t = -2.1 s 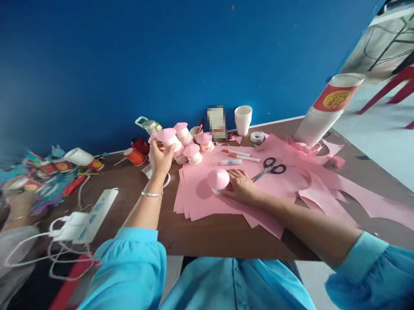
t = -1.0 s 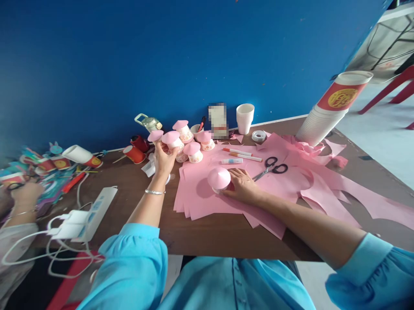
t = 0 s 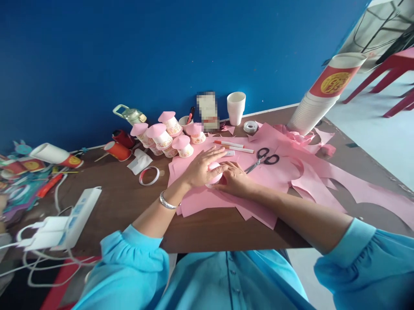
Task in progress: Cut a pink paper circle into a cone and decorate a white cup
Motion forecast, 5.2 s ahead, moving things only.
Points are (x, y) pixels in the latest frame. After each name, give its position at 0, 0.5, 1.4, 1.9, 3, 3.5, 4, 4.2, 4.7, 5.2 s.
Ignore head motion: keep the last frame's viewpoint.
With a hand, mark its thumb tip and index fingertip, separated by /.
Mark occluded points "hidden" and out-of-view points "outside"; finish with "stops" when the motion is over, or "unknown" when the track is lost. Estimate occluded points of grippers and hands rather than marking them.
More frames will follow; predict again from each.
left hand: (225, 167)/(230, 153) (226, 171)/(233, 163) (214, 188)/(212, 149) (215, 185)/(206, 156) (218, 187)/(217, 168) (220, 194)/(215, 175) (221, 196)/(215, 176) (222, 197)/(216, 176) (221, 196)/(216, 175) (218, 189)/(213, 171)
right hand: (210, 188)/(213, 174) (211, 185)/(211, 169) (211, 185)/(212, 170) (214, 184)/(212, 165) (219, 160)/(217, 166) (214, 160)/(226, 173) (210, 165)/(223, 172) (210, 164)/(222, 172) (211, 163)/(220, 172) (208, 184)/(201, 163)

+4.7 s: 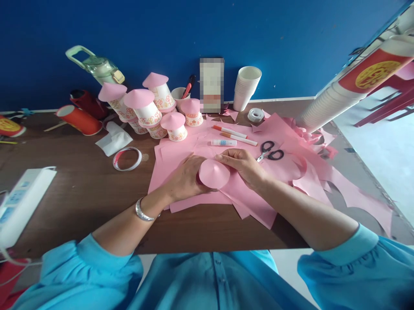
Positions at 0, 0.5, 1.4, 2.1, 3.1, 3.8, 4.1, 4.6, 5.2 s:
white patterned cup with pink cone roof: (214, 174) (209, 169) (210, 171) (209, 173) (208, 173) (214, 159) (214, 159) (212, 162) (208, 169)
left hand: (216, 191)/(213, 166) (212, 182)/(209, 161) (211, 194)/(214, 143) (222, 190)/(232, 157) (221, 182)/(228, 151) (209, 174)/(201, 143) (208, 170)/(199, 142) (207, 165)/(206, 140) (208, 199)/(214, 145)
right hand: (214, 153)/(220, 165) (206, 179)/(200, 152) (235, 162)/(218, 155) (203, 184)/(206, 164) (202, 187)/(202, 165) (208, 172)/(214, 152) (209, 173)/(213, 152) (207, 176)/(210, 157) (206, 186)/(205, 155)

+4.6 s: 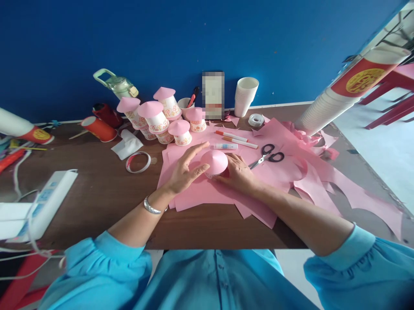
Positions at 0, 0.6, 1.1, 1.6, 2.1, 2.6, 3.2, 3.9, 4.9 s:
white patterned cup with pink cone roof: (215, 164) (211, 170) stops
left hand: (210, 166)/(208, 144) (211, 198)/(215, 148) (213, 189)/(211, 149) (214, 190)/(213, 150) (211, 192)/(217, 152) (216, 178)/(222, 157) (215, 177)/(221, 158) (216, 178)/(221, 158) (218, 176)/(224, 162)
right hand: (210, 177)/(213, 159) (209, 186)/(208, 157) (233, 161)/(222, 152) (218, 153)/(226, 169) (214, 161)/(224, 172) (214, 161)/(223, 171) stops

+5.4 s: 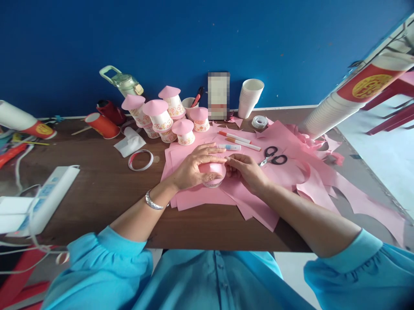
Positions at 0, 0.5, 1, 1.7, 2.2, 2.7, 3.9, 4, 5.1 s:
white patterned cup with pink cone roof: (212, 172) (212, 172) (212, 172) (211, 173) (212, 170) (224, 153) (186, 109) (184, 110) (184, 114)
left hand: (221, 178)/(228, 160) (219, 180)/(227, 158) (208, 166)/(213, 146) (200, 151)/(199, 153) (202, 155)/(202, 155) (202, 157)/(201, 158) (204, 160)/(205, 160) (201, 157)/(202, 158) (188, 152)/(188, 148)
right hand: (224, 157)/(230, 168) (226, 158)/(226, 158) (227, 163)/(224, 158) (211, 191)/(211, 164) (210, 185)/(211, 164) (216, 167)/(221, 144) (186, 124)/(192, 110) (184, 124)/(190, 111) (180, 123)/(188, 114)

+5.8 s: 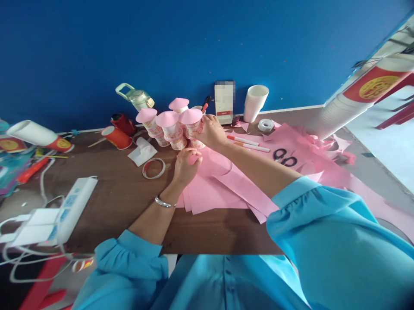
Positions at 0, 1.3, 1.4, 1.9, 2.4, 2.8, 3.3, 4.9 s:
left hand: (198, 158)/(200, 156) (199, 158)/(200, 158) (199, 158)/(200, 158) (200, 158)/(201, 158) (200, 159)/(201, 159) (199, 158)/(201, 158) (199, 159)/(201, 159) (260, 199)/(259, 201)
right hand: (187, 128)/(195, 123) (206, 134)/(197, 119) (206, 134)/(195, 120) (188, 125)/(181, 105) (186, 129)/(178, 111) (187, 131)/(180, 112) (201, 133)/(202, 109) (200, 155)/(196, 156)

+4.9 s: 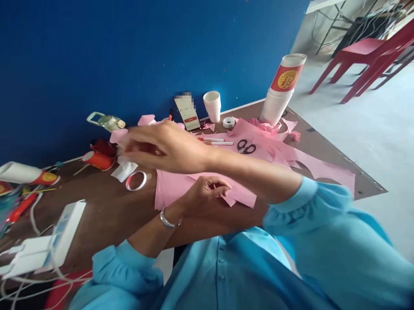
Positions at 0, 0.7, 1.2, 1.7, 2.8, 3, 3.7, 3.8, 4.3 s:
pink paper sheet with circular cutout: (230, 164) (230, 164) (227, 173) (224, 166) (223, 173) (221, 173) (224, 178) (224, 178) (221, 176)
left hand: (224, 187)/(225, 188) (197, 182)/(201, 179) (194, 182)/(196, 177) (186, 171)/(187, 165) (178, 161)/(181, 160) (175, 165)/(178, 165) (174, 173)/(176, 173) (174, 173)/(176, 173) (169, 178)/(172, 177)
right hand: (147, 160)/(148, 161) (251, 154)/(243, 154) (222, 173)/(226, 168) (220, 187)/(219, 190) (211, 162)/(215, 162) (210, 156)/(210, 153) (219, 149)/(216, 146) (220, 149)/(216, 147) (221, 144)/(220, 144)

